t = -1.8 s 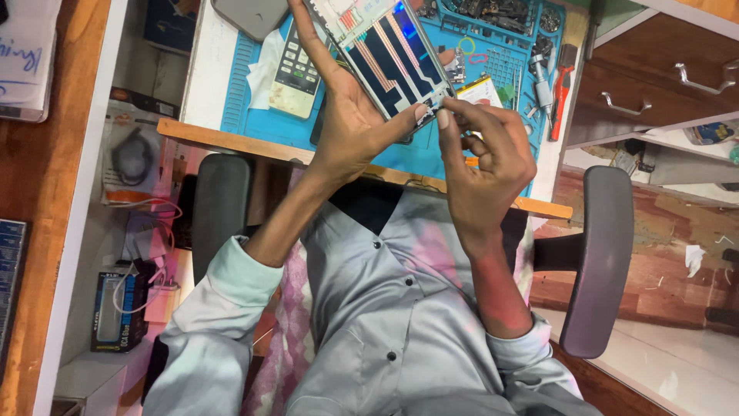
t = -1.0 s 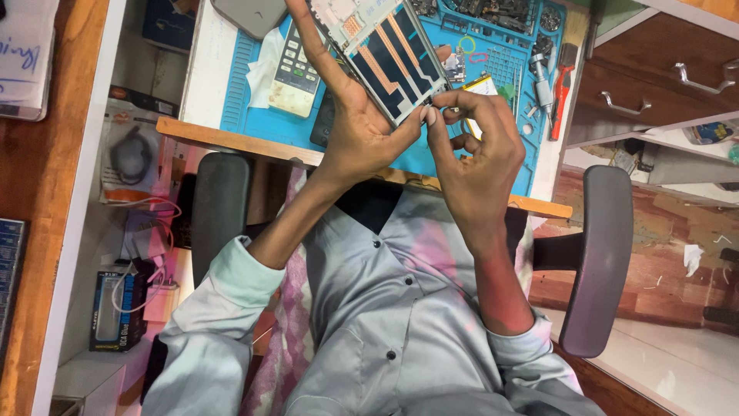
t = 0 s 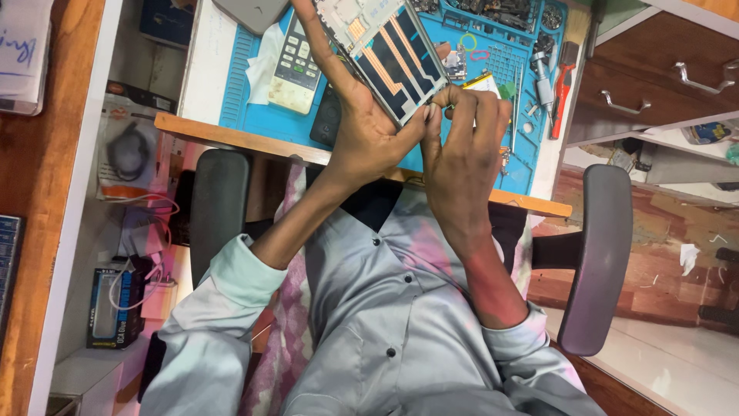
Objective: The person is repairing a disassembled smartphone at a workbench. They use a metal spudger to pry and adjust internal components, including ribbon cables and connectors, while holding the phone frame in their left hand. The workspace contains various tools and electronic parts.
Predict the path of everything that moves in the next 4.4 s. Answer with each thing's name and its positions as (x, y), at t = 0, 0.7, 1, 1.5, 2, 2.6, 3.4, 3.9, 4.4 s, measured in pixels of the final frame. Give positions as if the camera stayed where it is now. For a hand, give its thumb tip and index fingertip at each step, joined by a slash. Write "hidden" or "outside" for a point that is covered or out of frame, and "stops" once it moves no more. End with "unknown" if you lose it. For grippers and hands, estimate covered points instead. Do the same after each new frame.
left hand: (425, 103)/(306, 20) (424, 100)/(299, 23) (429, 102)/(314, 37) (428, 105)/(315, 38) (415, 99)/(277, 15) (423, 98)/(297, 22) (423, 100)/(309, 20) (424, 102)/(308, 22) (421, 99)/(300, 12)
right hand: (431, 110)/(445, 98) (435, 105)/(440, 98) (433, 106)/(442, 101) (439, 102)/(448, 97) (454, 104)/(454, 108) (437, 104)/(447, 103) stops

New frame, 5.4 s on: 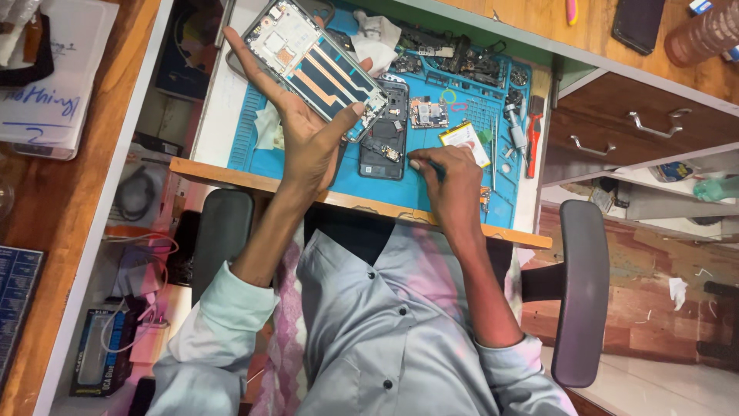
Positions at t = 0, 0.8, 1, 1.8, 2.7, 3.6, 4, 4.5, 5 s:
disassembled smartphone frame: (314, 69) (322, 80) (318, 76) (322, 82) (373, 106) (362, 127) (355, 129) (365, 131) (364, 132)
black smartphone: (639, 21) (639, 21) (645, 21) (662, 33) hidden hidden hidden hidden hidden
left hand: (366, 109)/(231, 43) (347, 98)/(237, 37) (345, 94)/(237, 31) (339, 93)/(248, 38) (379, 117)/(328, 44) (368, 124)/(343, 80) (365, 130)/(334, 88) (387, 147)/(342, 86) (381, 137)/(345, 87)
right hand: (416, 161)/(415, 154) (629, 42)/(711, 20) (618, 15)/(688, 7) (624, 71)/(681, 34) (503, 321)/(539, 262) (523, 311)/(526, 272) (505, 168)/(534, 140) (516, 165)/(539, 145) (502, 156)/(511, 153)

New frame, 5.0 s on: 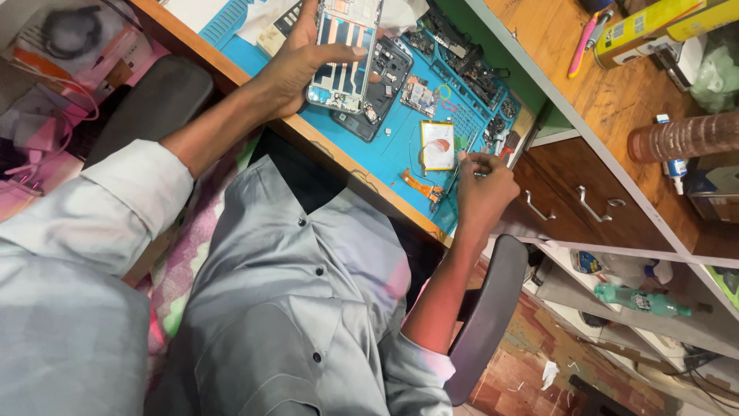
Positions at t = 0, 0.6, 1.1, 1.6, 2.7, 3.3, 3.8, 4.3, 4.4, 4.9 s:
disassembled smartphone frame: (344, 46) (359, 67) (367, 98) (366, 98) (367, 96) (365, 96) (366, 96) (366, 95) (365, 95) (358, 89)
metal spudger: hidden (471, 164) (397, 175) (385, 183) (387, 181) stops
left hand: (359, 57)/outside (370, 112)/(343, 12) (371, 120)/(365, 44) (370, 116)/(369, 45) (366, 104)/(362, 43) (365, 105)/(360, 43) (365, 104)/(360, 42) (363, 102)/(358, 42) (364, 102)/(358, 41) (367, 146)/(332, 30)
right hand: (462, 157)/(472, 160) (482, 149)/(485, 147) (393, 177)/(399, 168) (377, 184)/(384, 172) (377, 181)/(385, 169) (377, 179)/(383, 168) (375, 180)/(381, 167) (377, 180)/(383, 167) (377, 181)/(384, 168) (383, 176)/(389, 165)

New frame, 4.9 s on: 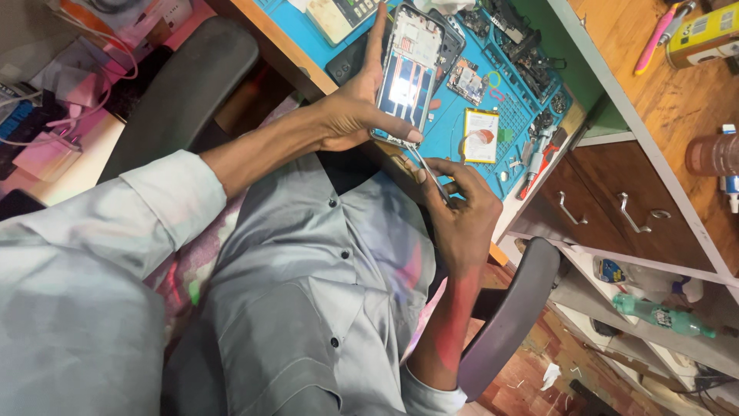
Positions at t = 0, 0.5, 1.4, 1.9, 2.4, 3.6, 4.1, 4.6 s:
left hand: (410, 138)/(387, 8) (412, 133)/outside (409, 141)/outside (408, 142)/outside (407, 140)/outside (410, 138)/(397, 7) stops

